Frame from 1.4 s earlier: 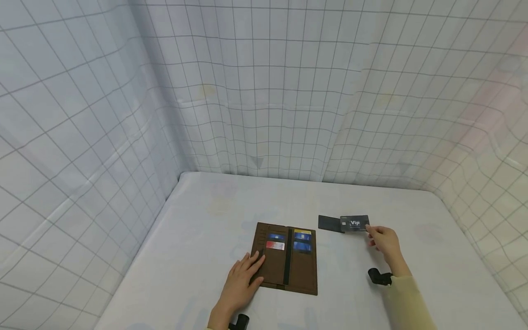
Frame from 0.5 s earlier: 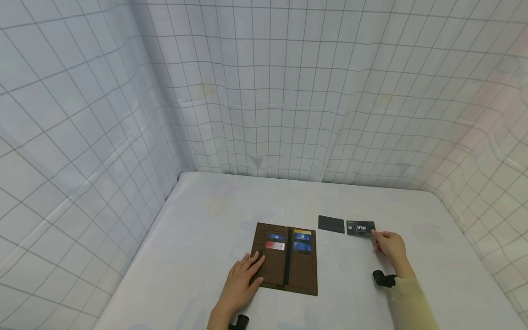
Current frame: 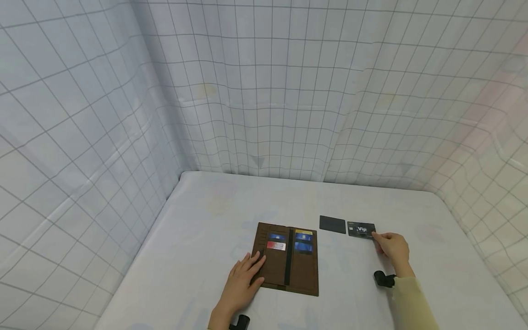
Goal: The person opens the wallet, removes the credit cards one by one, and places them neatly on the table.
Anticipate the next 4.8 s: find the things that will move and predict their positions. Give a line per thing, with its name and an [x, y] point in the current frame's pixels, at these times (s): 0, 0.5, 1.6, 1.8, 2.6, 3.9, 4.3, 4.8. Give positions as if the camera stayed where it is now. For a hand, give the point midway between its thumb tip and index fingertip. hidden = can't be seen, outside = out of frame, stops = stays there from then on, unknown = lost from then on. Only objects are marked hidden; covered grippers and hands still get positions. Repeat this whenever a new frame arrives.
right hand: [368, 237] [368, 239] [352, 232] [330, 230] [279, 238] [276, 238] stops

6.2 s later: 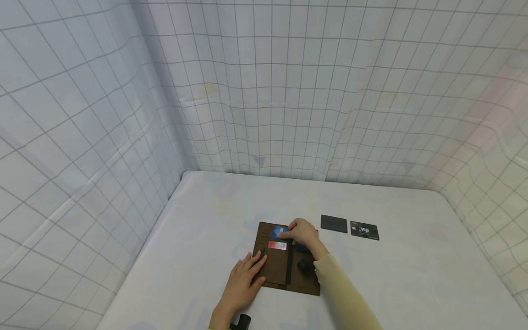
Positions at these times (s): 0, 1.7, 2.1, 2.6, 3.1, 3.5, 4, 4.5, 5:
blue VIP card: [280, 232] [281, 230] [282, 230] [284, 228] [286, 230] [289, 230] [290, 230] [294, 229] [303, 224]
right hand: [275, 233] [280, 227] [282, 226] [284, 225] [289, 228] [292, 230] [294, 230] [298, 229] [307, 224]

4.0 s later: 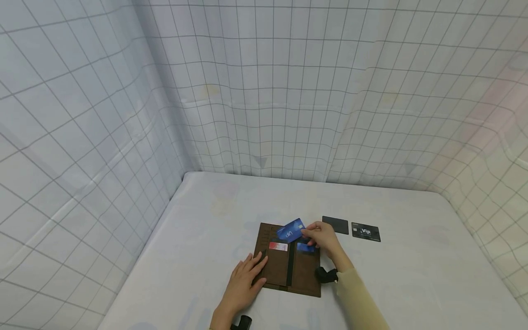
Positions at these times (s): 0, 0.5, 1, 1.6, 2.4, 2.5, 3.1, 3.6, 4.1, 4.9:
blue VIP card: [291, 231] [295, 230] [303, 225] [328, 216] [379, 220] [384, 221] [397, 227] [398, 231] stops
right hand: [295, 231] [299, 229] [308, 225] [331, 218] [383, 223] [387, 224] [400, 231] [402, 238] [403, 243] [402, 245]

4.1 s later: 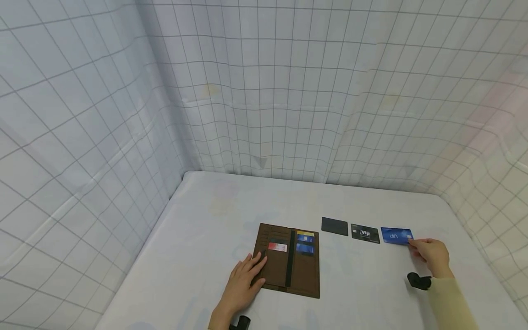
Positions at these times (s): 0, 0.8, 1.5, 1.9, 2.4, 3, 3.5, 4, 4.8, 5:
right hand: [402, 245] [401, 247] [403, 246] [402, 244] [383, 237] [330, 232] [289, 239] [279, 242] stops

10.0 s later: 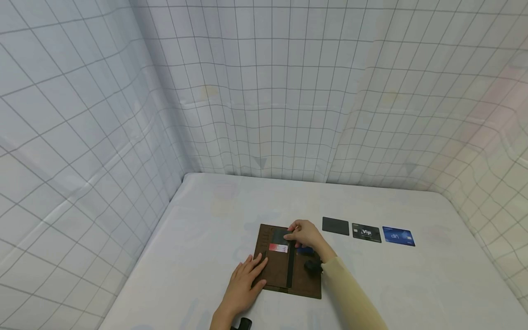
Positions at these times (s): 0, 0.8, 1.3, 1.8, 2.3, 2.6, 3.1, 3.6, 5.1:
plain dark card: [280, 237] [281, 237] [282, 236] [283, 235] [284, 234] [284, 234] [285, 234] [287, 234] [292, 232]
right hand: [278, 234] [279, 234] [280, 234] [282, 232] [284, 231] [285, 231] [288, 232] [290, 233] [296, 231]

